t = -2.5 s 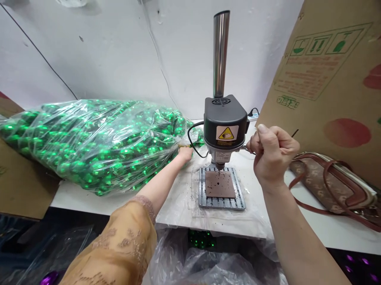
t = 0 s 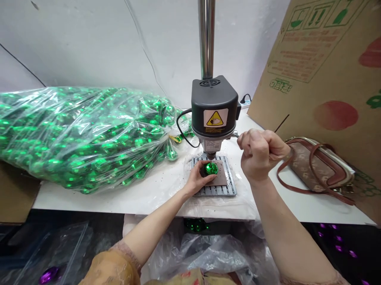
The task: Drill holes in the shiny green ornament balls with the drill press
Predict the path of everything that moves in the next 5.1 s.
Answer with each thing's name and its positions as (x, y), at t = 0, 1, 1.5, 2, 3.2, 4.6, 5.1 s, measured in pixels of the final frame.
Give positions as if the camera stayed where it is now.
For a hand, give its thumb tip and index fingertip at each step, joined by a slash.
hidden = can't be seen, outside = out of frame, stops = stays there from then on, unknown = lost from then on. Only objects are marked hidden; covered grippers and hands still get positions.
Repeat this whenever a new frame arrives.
shiny green ornament ball: (172, 155) (172, 155) (172, 155) (172, 155) hidden hidden (184, 159)
drill press feed lever: (239, 137) (239, 140) (240, 130) (240, 131) (239, 130) (238, 129) (239, 132)
left hand: (217, 175)/(210, 163) (216, 175)/(209, 163) (214, 178)/(205, 169) (207, 232)/(209, 221) (174, 158)/(180, 155) (187, 142)/(186, 139) (180, 154)/(187, 153)
right hand: (251, 133)/(258, 154) (245, 153)/(253, 168) (248, 97)/(256, 126) (249, 102)/(255, 127) (249, 103)/(255, 127) stops

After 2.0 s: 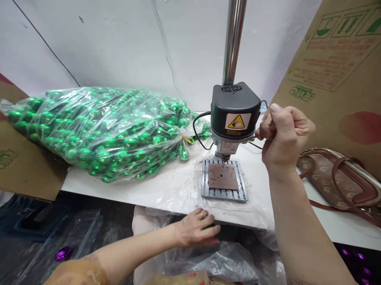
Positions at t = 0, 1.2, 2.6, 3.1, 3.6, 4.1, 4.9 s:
shiny green ornament ball: (184, 155) hidden hidden (199, 159) (210, 165) (219, 166) (224, 169)
left hand: (215, 233)/(218, 223) (186, 158)/(192, 155) (199, 143)/(198, 141) (193, 153)/(199, 154) (206, 161)/(206, 158) (220, 167)/(214, 160) (226, 175)/(221, 163)
right hand: (272, 107)/(276, 131) (272, 107)/(276, 131) (272, 108)/(275, 134) (274, 108)/(276, 134) (277, 106)/(279, 133) (282, 104)/(279, 132) (286, 105)/(278, 132)

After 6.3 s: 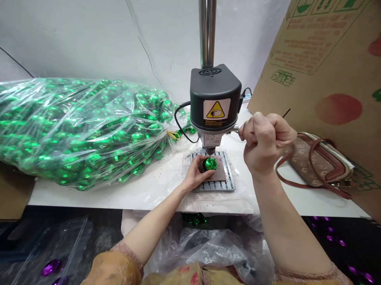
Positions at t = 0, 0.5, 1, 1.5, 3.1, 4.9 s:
drill press feed lever: (240, 131) (241, 134) (240, 135) (239, 139) (239, 122) (243, 126)
left hand: (215, 170)/(208, 158) (215, 170)/(208, 159) (215, 170)/(208, 158) (215, 170)/(209, 159) (186, 127)/(188, 129) unknown
right hand: (256, 115)/(261, 141) (252, 135)/(259, 154) (248, 144)/(256, 160) (243, 151)/(251, 166) (253, 93)/(257, 125) (259, 91)/(260, 123)

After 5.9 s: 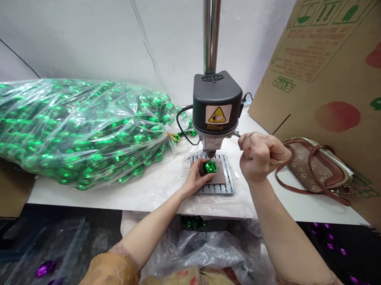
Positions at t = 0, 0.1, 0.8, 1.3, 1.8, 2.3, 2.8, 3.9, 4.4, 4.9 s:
shiny green ornament ball: (210, 168) (210, 168) (210, 167) (204, 171) (199, 225) hidden hidden hidden hidden hidden
shiny green ornament ball: hidden hidden hidden hidden hidden hidden hidden (203, 162) (208, 166) (210, 167)
drill press feed lever: (240, 137) (240, 138) (240, 140) (241, 130) (240, 131) (239, 129) (240, 128) (243, 131) stops
left hand: (216, 175)/(209, 163) (216, 175)/(209, 163) (215, 174)/(209, 162) (210, 177)/(202, 167) (192, 224)/(200, 219) (183, 138)/(186, 137) (183, 138)/(185, 136) (205, 165)/(201, 155) (213, 173)/(207, 160) (216, 174)/(209, 161)
right hand: (252, 140)/(257, 158) (250, 141)/(257, 159) (245, 153)/(253, 168) (253, 97)/(260, 128) (253, 103)/(258, 130) (252, 103)/(258, 130) (254, 102)/(257, 131) (257, 103)/(261, 132) stops

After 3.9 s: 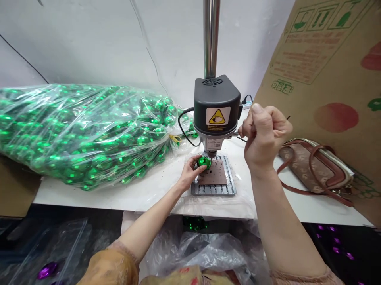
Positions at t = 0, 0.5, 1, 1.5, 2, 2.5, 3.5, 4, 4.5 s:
shiny green ornament ball: (204, 162) (209, 167) (212, 168) (212, 168) (211, 168) (212, 168) hidden hidden hidden
drill press feed lever: (242, 131) (242, 131) (242, 132) (241, 136) (240, 139) (239, 142) (239, 128) (237, 127) (237, 125)
left hand: (207, 165)/(202, 156) (214, 174)/(208, 160) (217, 174)/(210, 162) (217, 173)/(209, 163) (217, 173)/(209, 163) (217, 174)/(209, 163) (188, 174)/(193, 175) unknown
right hand: (255, 105)/(259, 132) (256, 106)/(258, 132) (256, 106)/(259, 133) (253, 128)/(258, 150) (247, 145)/(256, 162) (245, 153)/(252, 168) (251, 100)/(254, 126) (247, 102)/(255, 127) (249, 102)/(256, 128)

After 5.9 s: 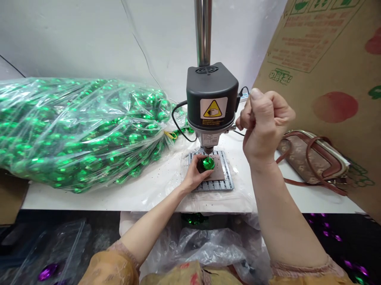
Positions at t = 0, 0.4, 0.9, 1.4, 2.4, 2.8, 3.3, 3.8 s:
shiny green ornament ball: (208, 163) (209, 164) (209, 164) (208, 164) (202, 167) (197, 226) hidden hidden
drill press feed lever: (239, 124) (238, 128) (238, 131) (237, 133) (239, 122) (238, 121) (235, 118) (234, 117)
left hand: (213, 170)/(206, 158) (214, 171)/(206, 158) (214, 171)/(206, 159) (214, 171)/(206, 159) (209, 171)/(201, 161) (198, 242)/(208, 228) unknown
right hand: (258, 86)/(259, 120) (254, 104)/(257, 134) (250, 130)/(256, 151) (245, 142)/(255, 158) (247, 84)/(255, 114) (248, 89)/(252, 117) stops

